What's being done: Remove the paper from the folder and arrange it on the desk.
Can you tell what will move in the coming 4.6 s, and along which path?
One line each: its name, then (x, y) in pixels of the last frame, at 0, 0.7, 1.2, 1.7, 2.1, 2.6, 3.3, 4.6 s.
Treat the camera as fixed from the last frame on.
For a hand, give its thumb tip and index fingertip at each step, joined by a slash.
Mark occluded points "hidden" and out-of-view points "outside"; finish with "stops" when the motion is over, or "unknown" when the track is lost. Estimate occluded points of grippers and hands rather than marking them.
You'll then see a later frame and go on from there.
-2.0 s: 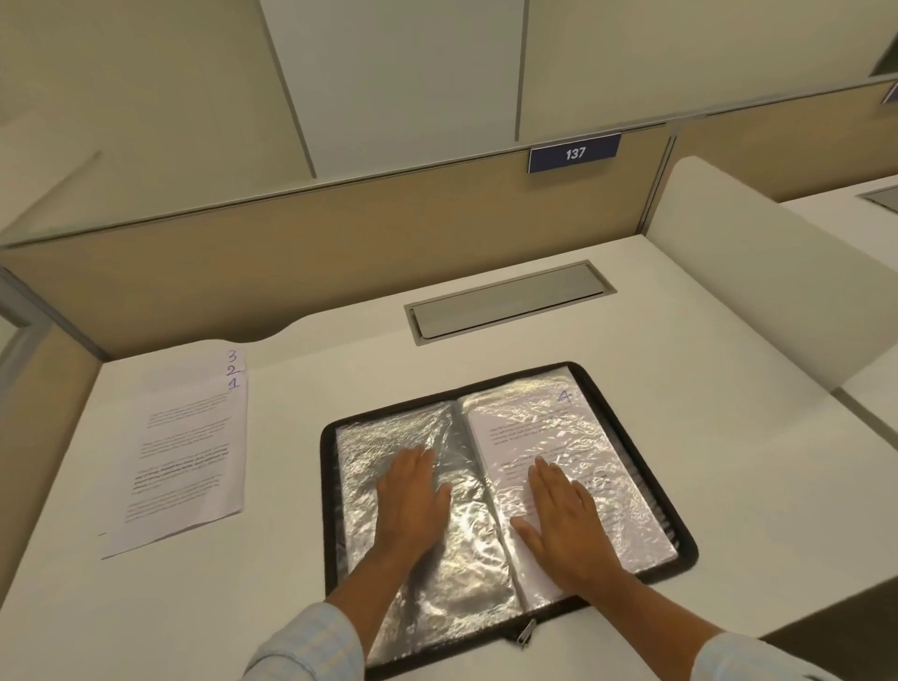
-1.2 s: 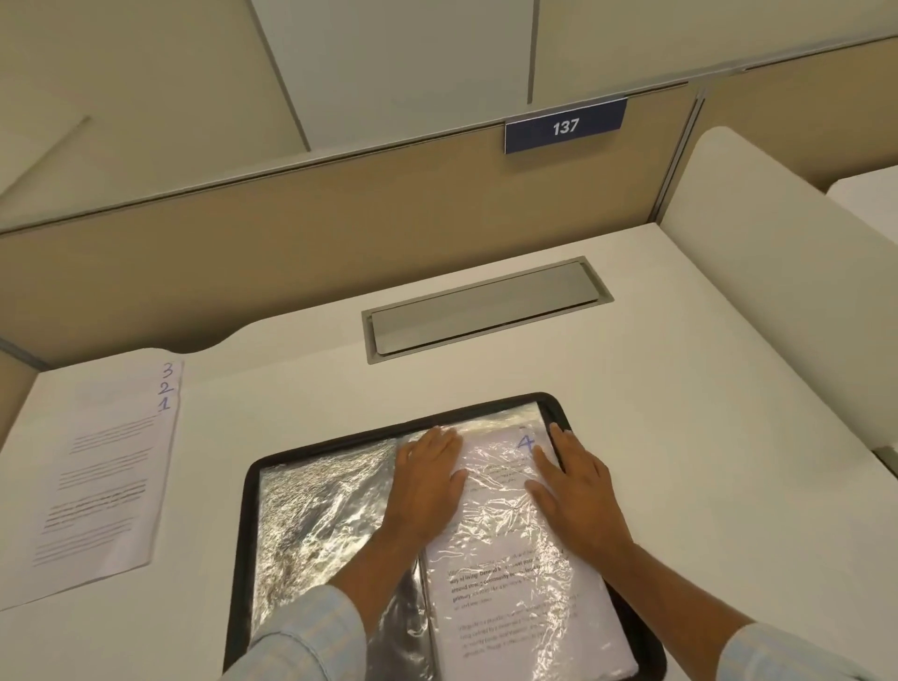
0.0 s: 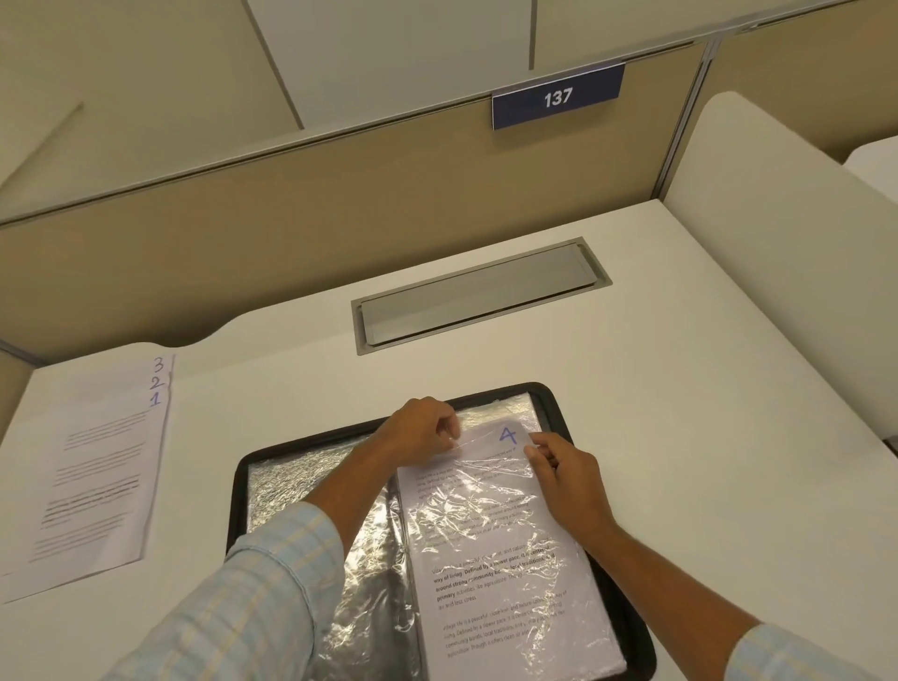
printed sheet numbered 4: (505, 541) (495, 527) (471, 447) (458, 399) (446, 358) (408, 296) (299, 409) (84, 521)
clear plastic sleeve: (505, 541) (501, 544) (496, 528) (498, 519) stops
left hand: (449, 445)/(453, 443) (457, 427)/(454, 424) (446, 357)/(448, 360) (397, 345)/(375, 333) (395, 374)/(400, 365) (359, 326)/(362, 317) (229, 418)/(237, 410) (23, 530)/(27, 524)
right hand: (532, 448)/(524, 440) (541, 447)/(530, 436) (525, 389)/(529, 368) (509, 358)/(505, 363) (498, 316)/(492, 322) (483, 302)/(476, 303) (370, 415)/(364, 414) (136, 510)/(145, 516)

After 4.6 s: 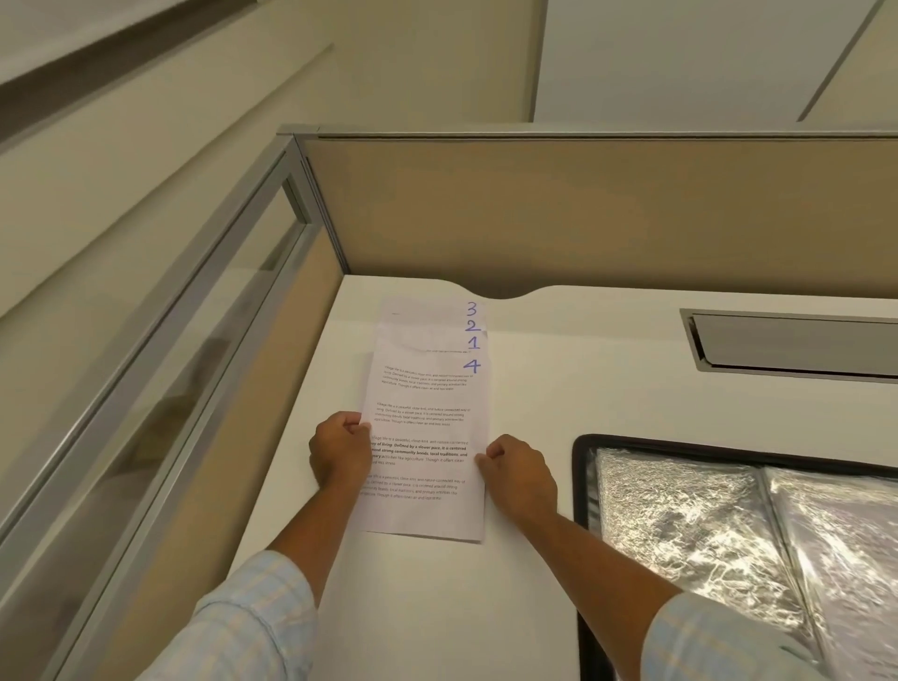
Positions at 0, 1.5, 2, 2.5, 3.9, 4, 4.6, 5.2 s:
clear plastic sleeve: (849, 576) (849, 576) (849, 576) outside (712, 636) (731, 644) (798, 613) (798, 613)
left hand: (362, 427)/(363, 423) (637, 560)/(615, 506) outside/(741, 593) (793, 680)/(754, 612) (673, 600)/(645, 548) (713, 600)/(690, 546) (884, 561)/(869, 511) (885, 498)/(881, 497)
right hand: (483, 451)/(488, 460) (730, 620)/(761, 562) outside outside outside outside outside outside

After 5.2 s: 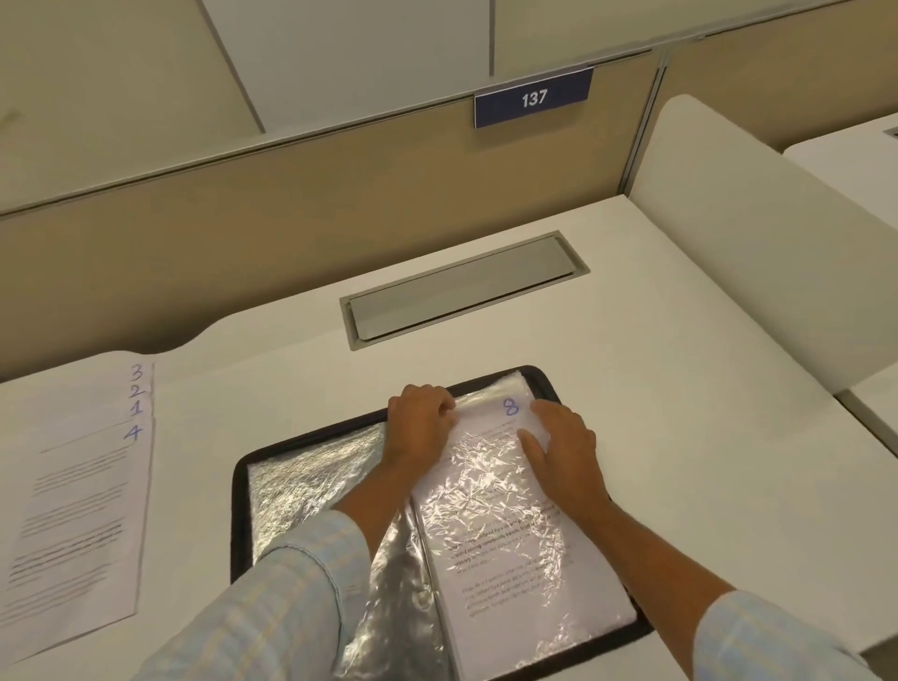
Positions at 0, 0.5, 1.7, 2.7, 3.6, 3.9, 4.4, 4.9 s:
printed sheet numbered 8: (514, 527) (514, 527) (515, 522) (513, 521) (459, 387) (447, 365) (395, 286) (349, 353)
clear plastic sleeve: (514, 522) (517, 522) (515, 523) (514, 524) (499, 502) stops
left hand: (455, 409)/(455, 409) (446, 415)/(450, 415) (449, 421)/(459, 413) (459, 408)/(466, 403) (423, 317)/(425, 317) (375, 330)/(360, 323) (357, 328)/(357, 317) (281, 376)/(286, 369)
right hand: (524, 434)/(533, 407) (516, 394)/(516, 396) (522, 397)/(510, 407) (528, 395)/(517, 403) (490, 349)/(488, 346) (487, 324)/(482, 327) (466, 290)/(462, 284) (419, 368)/(409, 371)

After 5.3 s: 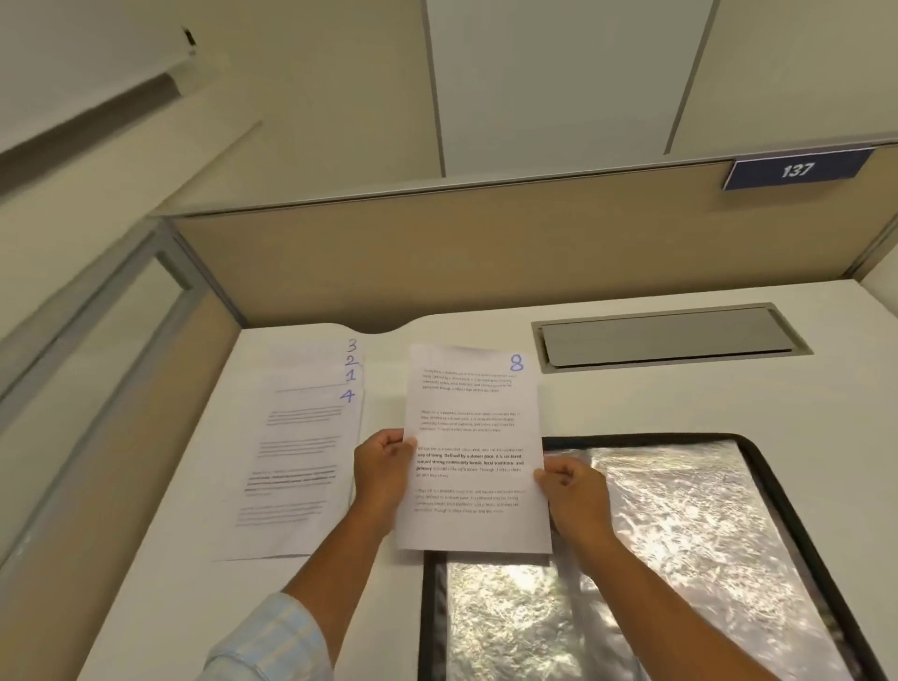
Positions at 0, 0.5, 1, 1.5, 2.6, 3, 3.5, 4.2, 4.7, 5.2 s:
printed sheet numbered 8: (473, 447) (333, 483) (296, 487) (295, 495) (285, 495) stops
clear plastic sleeve: (709, 562) (709, 562) (709, 562) (709, 562) (709, 562) (709, 562) (709, 591) (701, 597) (577, 554) (532, 606)
left hand: (404, 443)/(410, 439) (266, 478)/(273, 477) (233, 487)/(235, 485) (235, 492)/(230, 487) (430, 552)/(406, 505) (542, 635)/(529, 572) (575, 659)/(565, 610) (592, 644)/(565, 605) (608, 559)/(570, 539) (475, 582)/(473, 576)
right hand: (536, 474)/(532, 475) (390, 506)/(387, 511) (346, 501)/(346, 512) (341, 504)/(348, 514) (503, 575)/(534, 529) (689, 650)/(756, 621) (725, 675)/(767, 618) (734, 675)/(751, 627) outside/(596, 617) (658, 675)/(714, 627)

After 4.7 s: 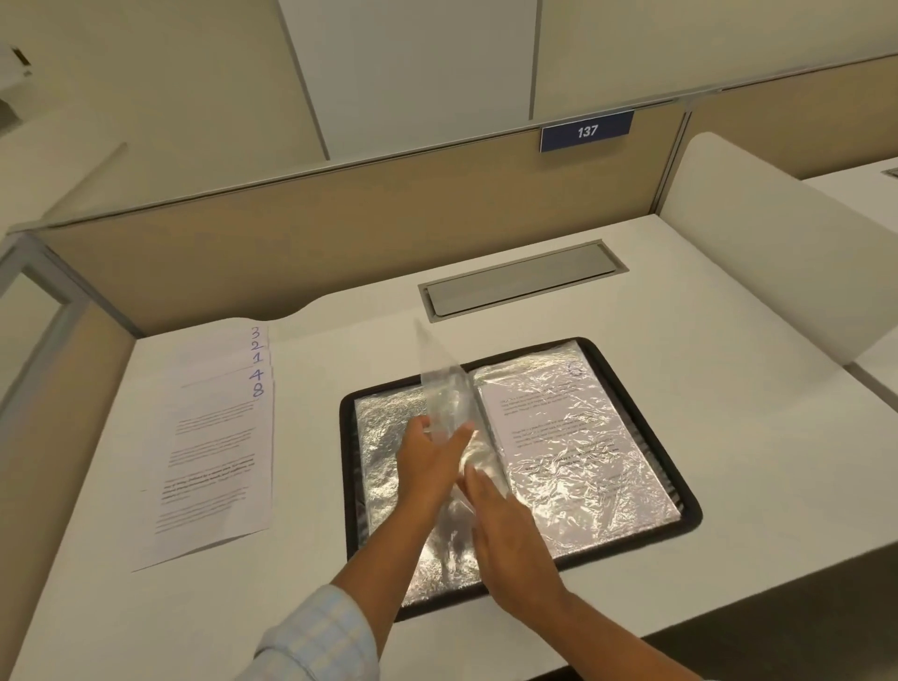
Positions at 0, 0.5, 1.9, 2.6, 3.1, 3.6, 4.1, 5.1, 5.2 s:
printed sheet numbered 6: (575, 452) (575, 452) (575, 452) (575, 452) (575, 452) (575, 452) (570, 459) (565, 470) (563, 460)
clear plastic sleeve: (452, 428) (434, 487) (472, 445) stops
left hand: (470, 421)/(445, 420) (386, 482)/(383, 478) (530, 387)/(516, 361) (521, 358)/(526, 356) (529, 363)/(526, 355) (527, 363)/(529, 360) (524, 362)/(524, 357) (527, 368)/(533, 366) (528, 362)/(531, 362)
right hand: (478, 518)/(467, 464) (522, 499)/(555, 455) (592, 417)/(597, 385) (578, 354)/(580, 345) (578, 360)/(582, 355) (576, 361)/(584, 350) (585, 353)/(587, 353) stops

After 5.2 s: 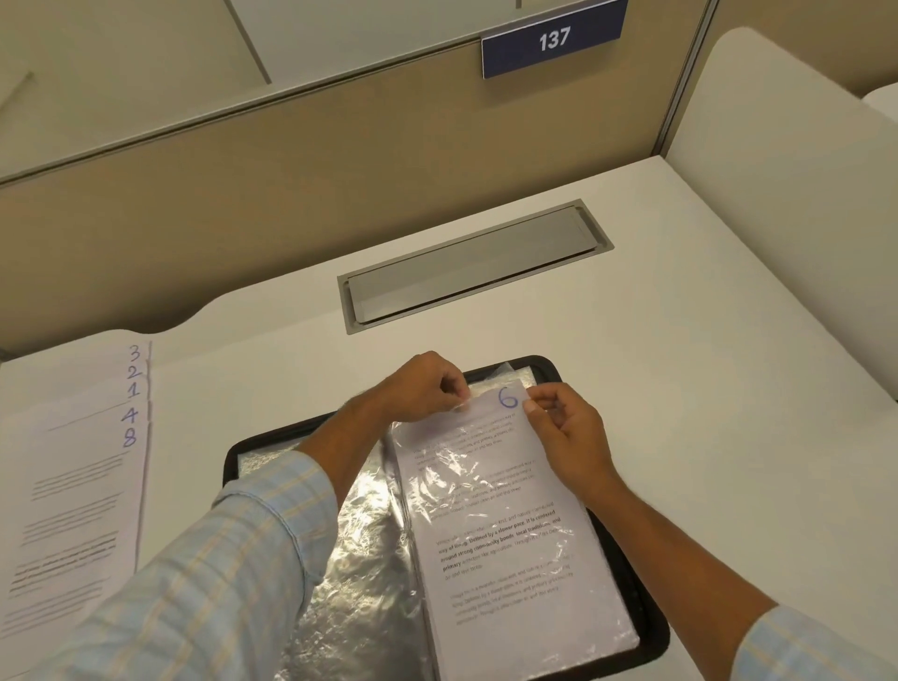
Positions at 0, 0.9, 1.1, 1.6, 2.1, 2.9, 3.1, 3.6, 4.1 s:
printed sheet numbered 6: (505, 522) (443, 357) (432, 340) (359, 286) (289, 409) (57, 585) (33, 599) (24, 601) (23, 590)
left hand: (458, 403)/(463, 403) (370, 291)/(347, 284) (374, 329)/(373, 324) (298, 308)/(304, 302) (213, 409)/(224, 406) outside outside outside outside
right hand: (530, 405)/(528, 397) (489, 309)/(484, 315) (479, 288)/(473, 295) (440, 278)/(434, 285) (360, 400)/(357, 406) (144, 558)/(141, 569) (121, 565)/(119, 577) (120, 559)/(120, 574) (121, 549)/(121, 563)

